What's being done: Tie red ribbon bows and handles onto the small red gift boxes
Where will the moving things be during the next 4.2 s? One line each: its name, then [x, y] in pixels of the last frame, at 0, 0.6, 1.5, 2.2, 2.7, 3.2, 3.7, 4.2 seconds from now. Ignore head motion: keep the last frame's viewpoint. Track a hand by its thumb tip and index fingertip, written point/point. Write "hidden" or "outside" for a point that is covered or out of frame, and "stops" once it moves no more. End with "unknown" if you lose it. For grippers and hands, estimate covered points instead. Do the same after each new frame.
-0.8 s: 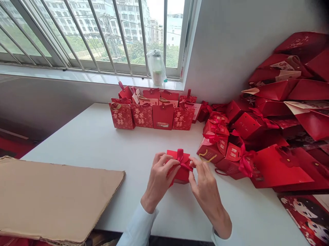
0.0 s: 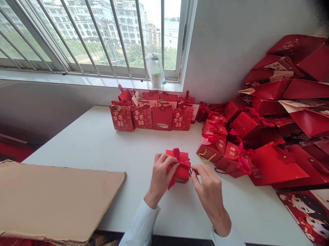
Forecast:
small red gift box with ribbon bow and dark red cord handles: [178, 166] [177, 167] [178, 166] [179, 169] [179, 170] [180, 170] [175, 175] [176, 173]
left hand: [177, 163]/[178, 165] [170, 158]/[173, 157] [174, 162]/[179, 163] [181, 150]/[181, 155] [182, 152]/[181, 156] [182, 152]/[181, 156] [175, 154]/[174, 154] [169, 173]/[164, 170]
right hand: [195, 170]/[190, 171] [185, 171]/[187, 172] [185, 172]/[187, 179] [181, 176]/[189, 185] [182, 178]/[190, 187] [182, 179]/[190, 187] [193, 179]/[192, 179] [192, 166]/[190, 161]

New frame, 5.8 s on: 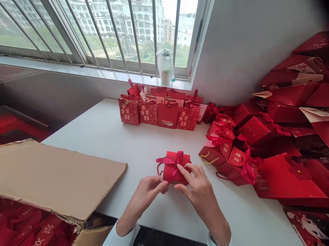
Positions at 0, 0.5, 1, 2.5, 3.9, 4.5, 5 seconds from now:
small red gift box with ribbon bow and dark red cord handles: [176, 168] [175, 169] [178, 170] [169, 171] [185, 147] [189, 123] [192, 126]
left hand: [168, 180]/[165, 193] [156, 169]/[153, 179] [173, 189]/[182, 152] [153, 174]/[153, 160] [181, 134]/[181, 111] [171, 136]/[189, 115] [180, 133]/[190, 118]
right hand: [175, 184]/[176, 164] [181, 185]/[180, 164] [197, 173]/[194, 164] [203, 155]/[202, 146] [192, 127]/[199, 110] [207, 82]/[210, 65] [225, 95]/[222, 80]

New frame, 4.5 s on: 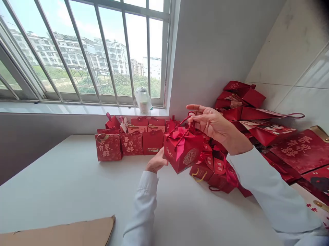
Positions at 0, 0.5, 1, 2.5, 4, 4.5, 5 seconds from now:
small red gift box with ribbon bow and dark red cord handles: [182, 149] [184, 150] [190, 152] [189, 148] [169, 165] stops
left hand: [170, 164]/[177, 140] [175, 159]/[179, 143] [181, 161]/[184, 143] [186, 157]/[178, 131] [155, 158]/[157, 148] [151, 168]/[155, 150] [157, 167]/[159, 146]
right hand: [190, 118]/[189, 108] [202, 123]/[196, 113] [207, 127]/[200, 127] [191, 118]/[185, 117] [187, 150]/[178, 148] [184, 179]/[178, 159] [169, 181]/[177, 157]

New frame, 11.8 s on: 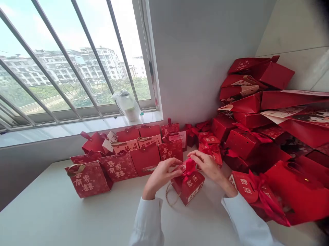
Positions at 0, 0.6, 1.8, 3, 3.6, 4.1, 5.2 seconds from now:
small red gift box with gold lettering, bow and gold cord handles: [188, 183] [191, 182] [191, 178] [189, 179] [190, 179] [190, 175] [190, 178]
left hand: [185, 172]/[185, 168] [187, 176]/[190, 174] [184, 170]/[182, 173] [175, 167]/[178, 172] [176, 168]/[180, 170] [181, 174]/[189, 175] [183, 181]/[174, 188]
right hand: [192, 156]/[188, 159] [195, 162]/[195, 165] [202, 173]/[210, 181] [198, 175]/[207, 185] [201, 177]/[204, 179] [191, 181]/[187, 191] [193, 164]/[196, 166]

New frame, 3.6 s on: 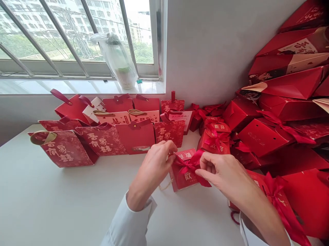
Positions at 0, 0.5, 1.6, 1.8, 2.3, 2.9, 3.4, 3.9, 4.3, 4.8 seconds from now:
left hand: [171, 155]/[175, 158] [176, 162]/[185, 165] [177, 172]/[163, 180] [177, 181]/[165, 179] [174, 187]/[166, 191] [175, 182]/[162, 189] [169, 155]/[170, 162] [170, 151]/[178, 158] [170, 152]/[178, 157] [185, 163]/[190, 170]
right hand: [200, 170]/[204, 173] [187, 173]/[180, 185] [194, 154]/[197, 156] [191, 159]/[195, 162] [192, 157]/[196, 160] [194, 155]/[196, 158] [193, 156]/[191, 158] [195, 157]/[193, 157] [194, 156]/[193, 155] [195, 152]/[192, 147]

